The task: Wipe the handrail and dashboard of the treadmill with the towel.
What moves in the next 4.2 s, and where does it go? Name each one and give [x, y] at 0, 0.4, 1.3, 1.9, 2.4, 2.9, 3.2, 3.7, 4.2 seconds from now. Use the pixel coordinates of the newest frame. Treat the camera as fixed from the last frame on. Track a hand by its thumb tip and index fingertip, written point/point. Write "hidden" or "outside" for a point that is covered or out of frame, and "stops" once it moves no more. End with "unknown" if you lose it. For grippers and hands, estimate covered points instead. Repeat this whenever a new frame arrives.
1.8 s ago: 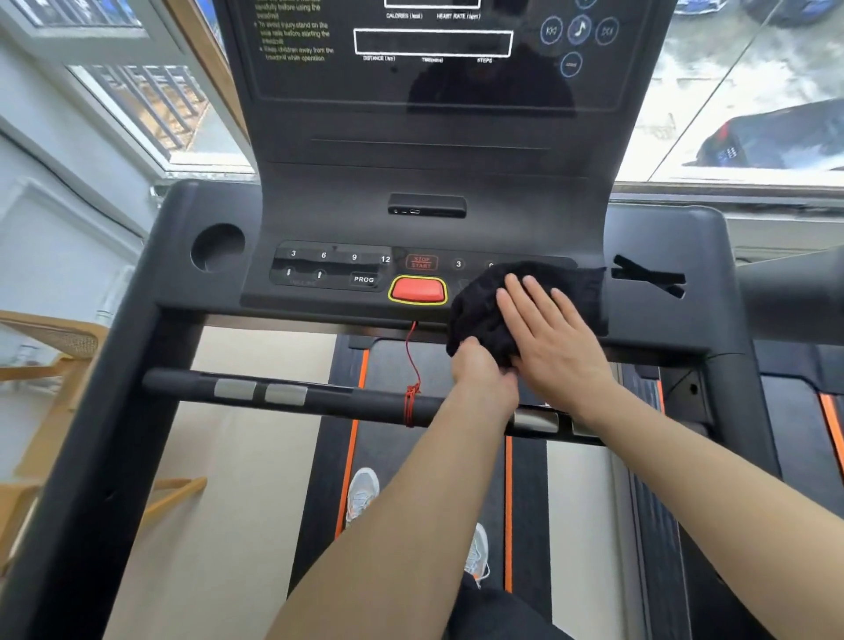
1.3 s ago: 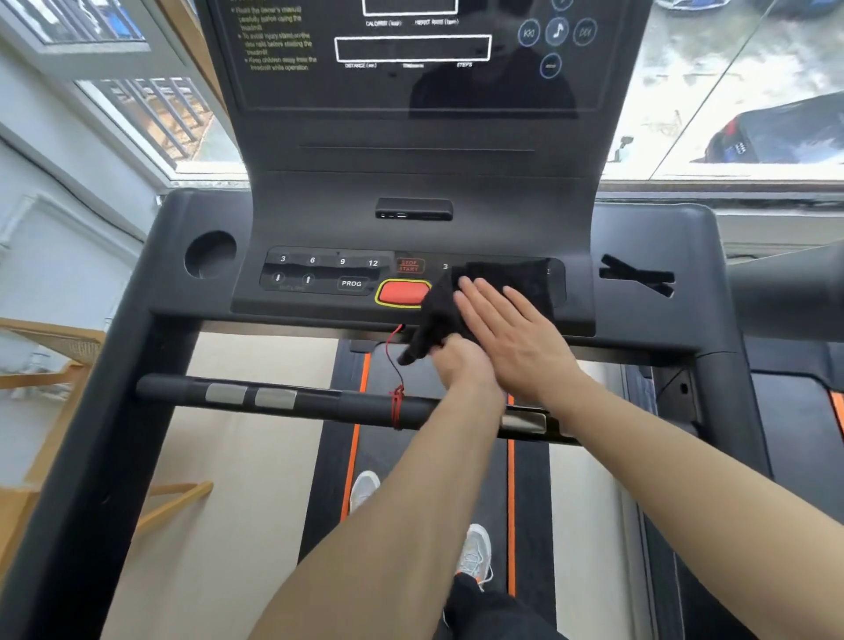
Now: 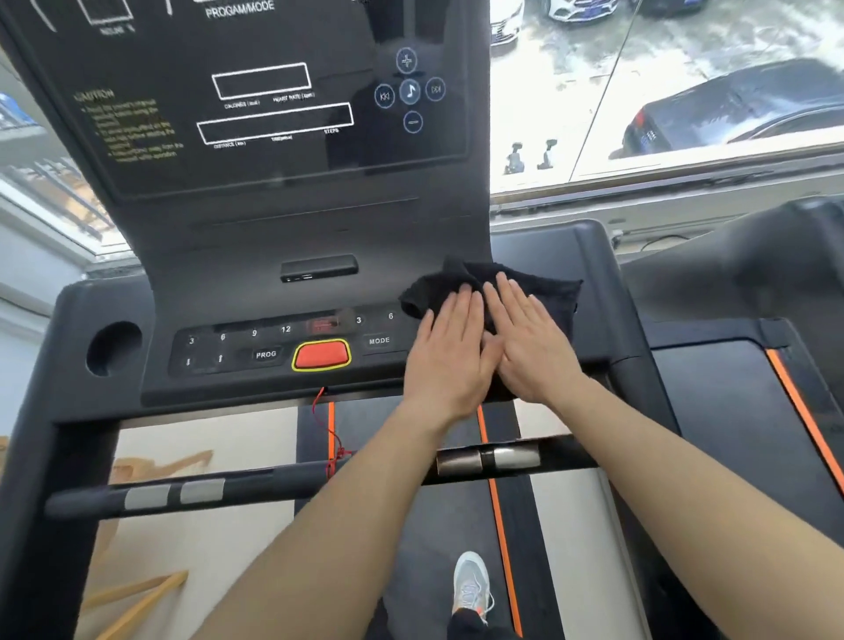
black towel: [488, 301] [485, 275] [565, 267] [572, 270] [572, 312] [565, 276] [592, 332] [612, 374] [609, 384]
left hand: [495, 335]/[473, 292] [486, 272]/[476, 229] [583, 222]/[568, 221] [590, 254]/[578, 221] [580, 340]/[540, 312] [597, 277]/[572, 242] [658, 387]/[624, 340] [680, 404]/[612, 366] [652, 419]/[617, 382]
right hand: [490, 328]/[492, 282] [483, 274]/[497, 224] [579, 229]/[585, 214] [594, 262]/[620, 235] [586, 331]/[600, 295] [588, 276]/[601, 240] [646, 381]/[644, 347] [638, 349]/[639, 326] [643, 372]/[638, 365]

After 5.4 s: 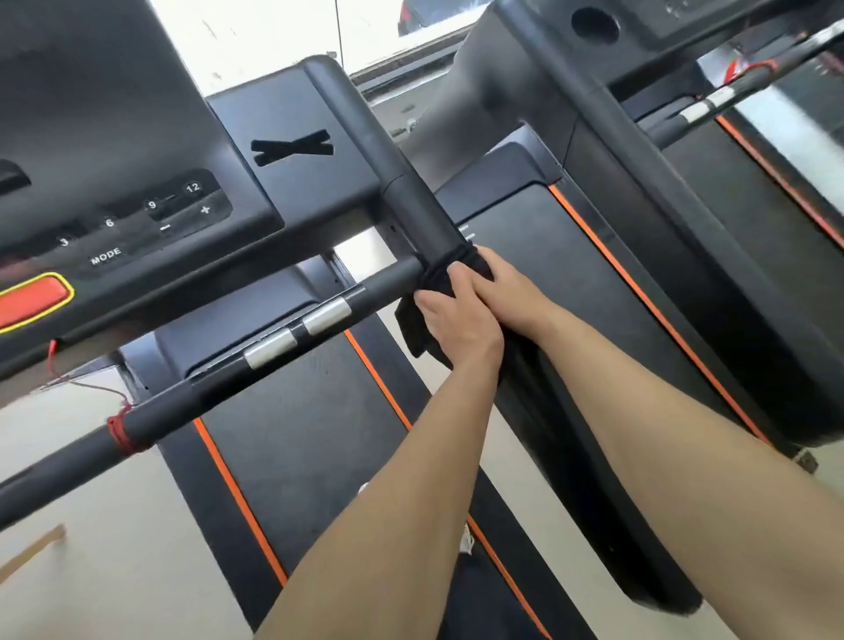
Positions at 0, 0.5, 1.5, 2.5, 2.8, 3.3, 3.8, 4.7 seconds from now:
black towel: [438, 297] [510, 381] [514, 379] [643, 540] [636, 538] [653, 573] [634, 543] [509, 417]
left hand: [452, 265]/[446, 284] [539, 402]/[491, 385] [533, 388]/[497, 372] [685, 578]/[612, 520] [633, 566]/[602, 509] [691, 623]/[651, 600] [595, 532]/[623, 520] [466, 405]/[462, 405]
right hand: [451, 266]/[451, 262] [548, 384]/[539, 360] [547, 374]/[527, 368] [682, 529]/[636, 509] [675, 589]/[678, 548] [678, 557]/[656, 518] [685, 571]/[658, 519] [528, 372]/[541, 368]

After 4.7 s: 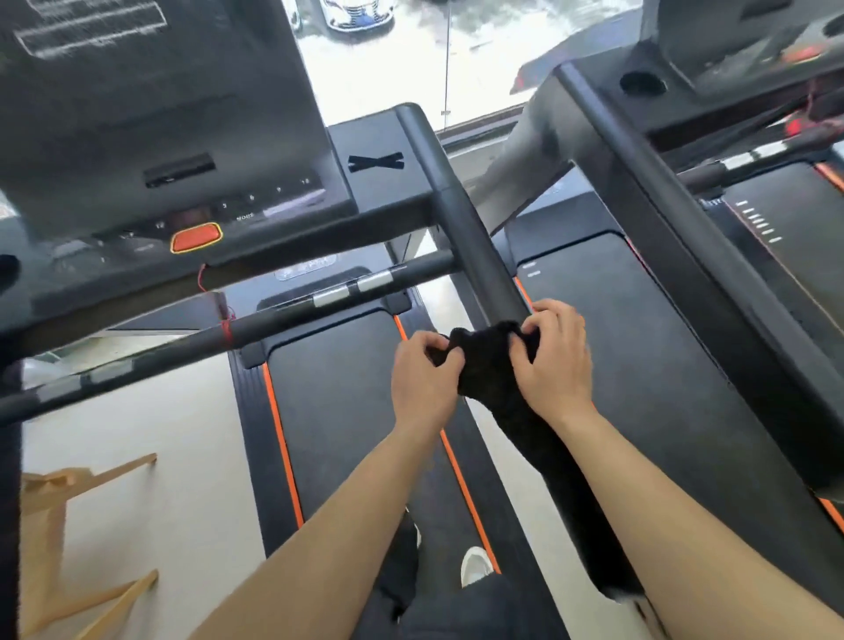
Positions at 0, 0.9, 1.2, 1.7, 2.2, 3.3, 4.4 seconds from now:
black towel: [492, 369] [376, 277] [396, 281] [399, 303] [391, 303] [340, 317] [300, 316]
left hand: [459, 352]/[455, 349] [318, 270]/[328, 265] [386, 303]/[377, 275] [389, 301]/[382, 295] [382, 303]/[367, 293] [328, 326]/[314, 317] [287, 318]/[287, 316]
right hand: [516, 340]/[526, 337] [410, 228]/[418, 221] [419, 295]/[414, 267] [418, 297]/[416, 291] [410, 298]/[409, 289] [354, 316]/[354, 304] [322, 322]/[309, 312]

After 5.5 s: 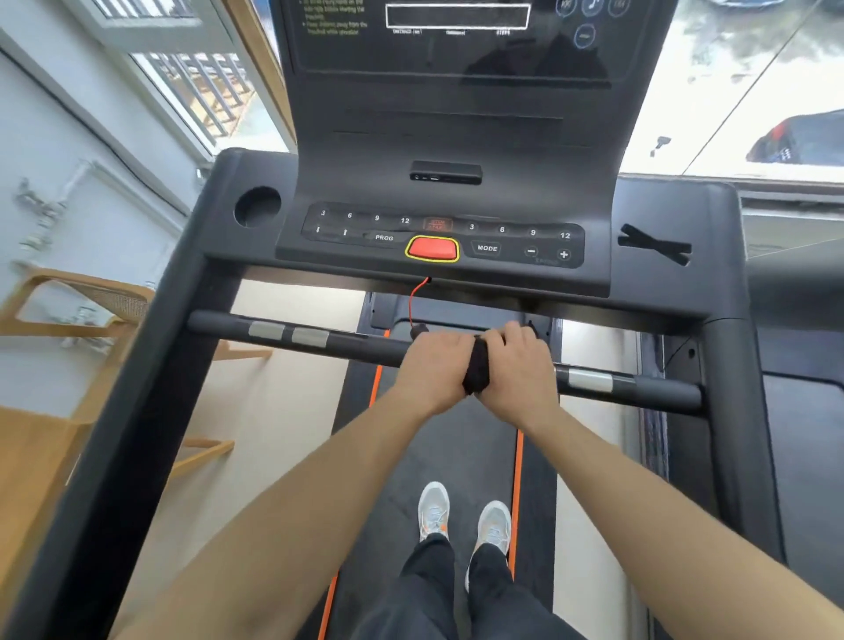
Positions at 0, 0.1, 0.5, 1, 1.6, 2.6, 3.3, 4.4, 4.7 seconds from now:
black towel: [477, 364] [480, 355] [479, 366] [471, 370] [358, 369] [372, 348] [343, 345] [306, 338] [291, 342]
left hand: [463, 373]/[464, 359] [465, 386]/[470, 361] [458, 393]/[460, 322] [454, 369]/[449, 341] [319, 343]/[312, 329] [335, 351]/[335, 340] [312, 348]/[314, 334] [271, 345]/[272, 332] [256, 341]/[257, 329]
right hand: [483, 384]/[488, 356] [478, 403]/[487, 353] [505, 353]/[501, 336] [473, 387]/[488, 385] [371, 335]/[390, 324] [376, 359]/[374, 349] [353, 354]/[352, 344] [303, 349]/[307, 337] [285, 352]/[294, 336]

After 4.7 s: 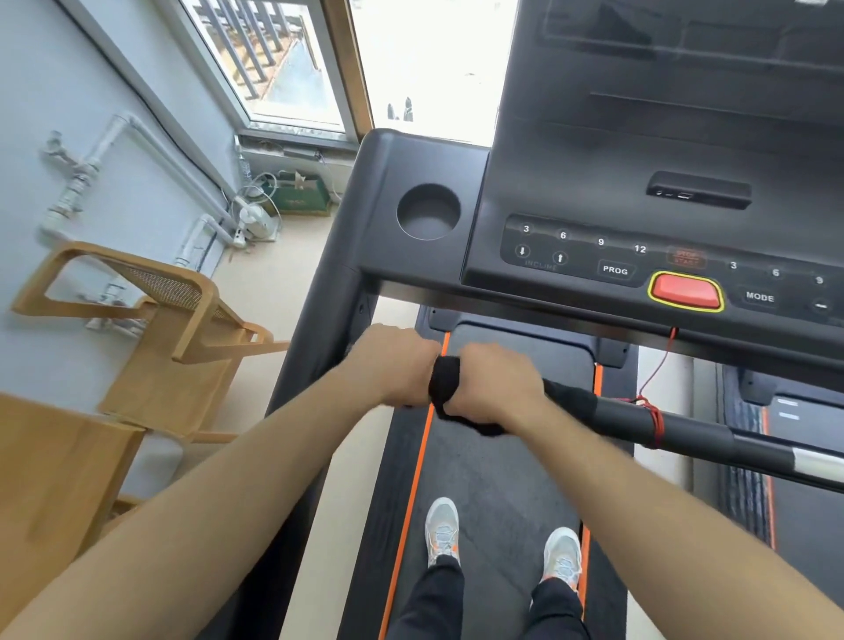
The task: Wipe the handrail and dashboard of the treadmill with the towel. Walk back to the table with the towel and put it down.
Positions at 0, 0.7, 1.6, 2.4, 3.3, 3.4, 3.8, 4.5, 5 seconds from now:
black towel: [462, 388] [452, 381] [446, 380] [482, 389] outside outside outside hidden hidden
left hand: [416, 382]/[417, 367] [388, 364]/[399, 366] [392, 380]/[403, 369] [443, 366]/[429, 369] outside outside outside unknown
right hand: [455, 400]/[465, 380] [448, 390]/[437, 377] [430, 405]/[430, 373] [531, 411]/[535, 400] outside outside outside unknown

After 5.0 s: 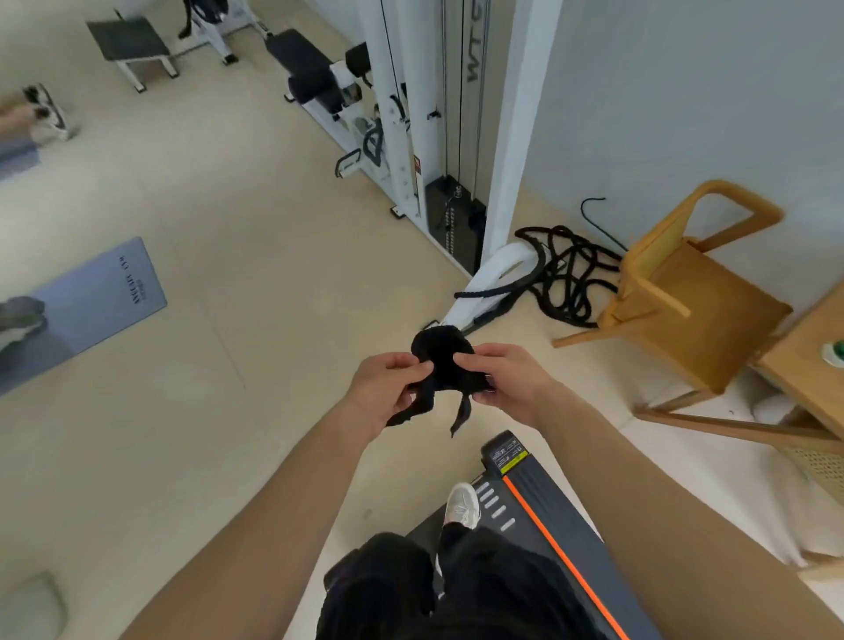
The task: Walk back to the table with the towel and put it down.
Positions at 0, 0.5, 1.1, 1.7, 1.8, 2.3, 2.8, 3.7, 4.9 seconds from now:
black towel: [442, 369] [429, 294] [428, 247] [489, 212] [492, 212] [576, 277] [742, 353] outside outside
left hand: [431, 368]/[420, 367] [422, 279]/[423, 272] [442, 227]/[441, 224] [505, 205]/[499, 203] [513, 204]/[503, 203] [592, 251]/[577, 262] [757, 329]/[760, 327] outside outside
right hand: [453, 361]/[463, 363] [426, 279]/[430, 274] [448, 221]/[448, 222] [507, 199]/[516, 202] [506, 202]/[527, 200] [608, 274]/[631, 272] [796, 361]/[823, 361] outside outside

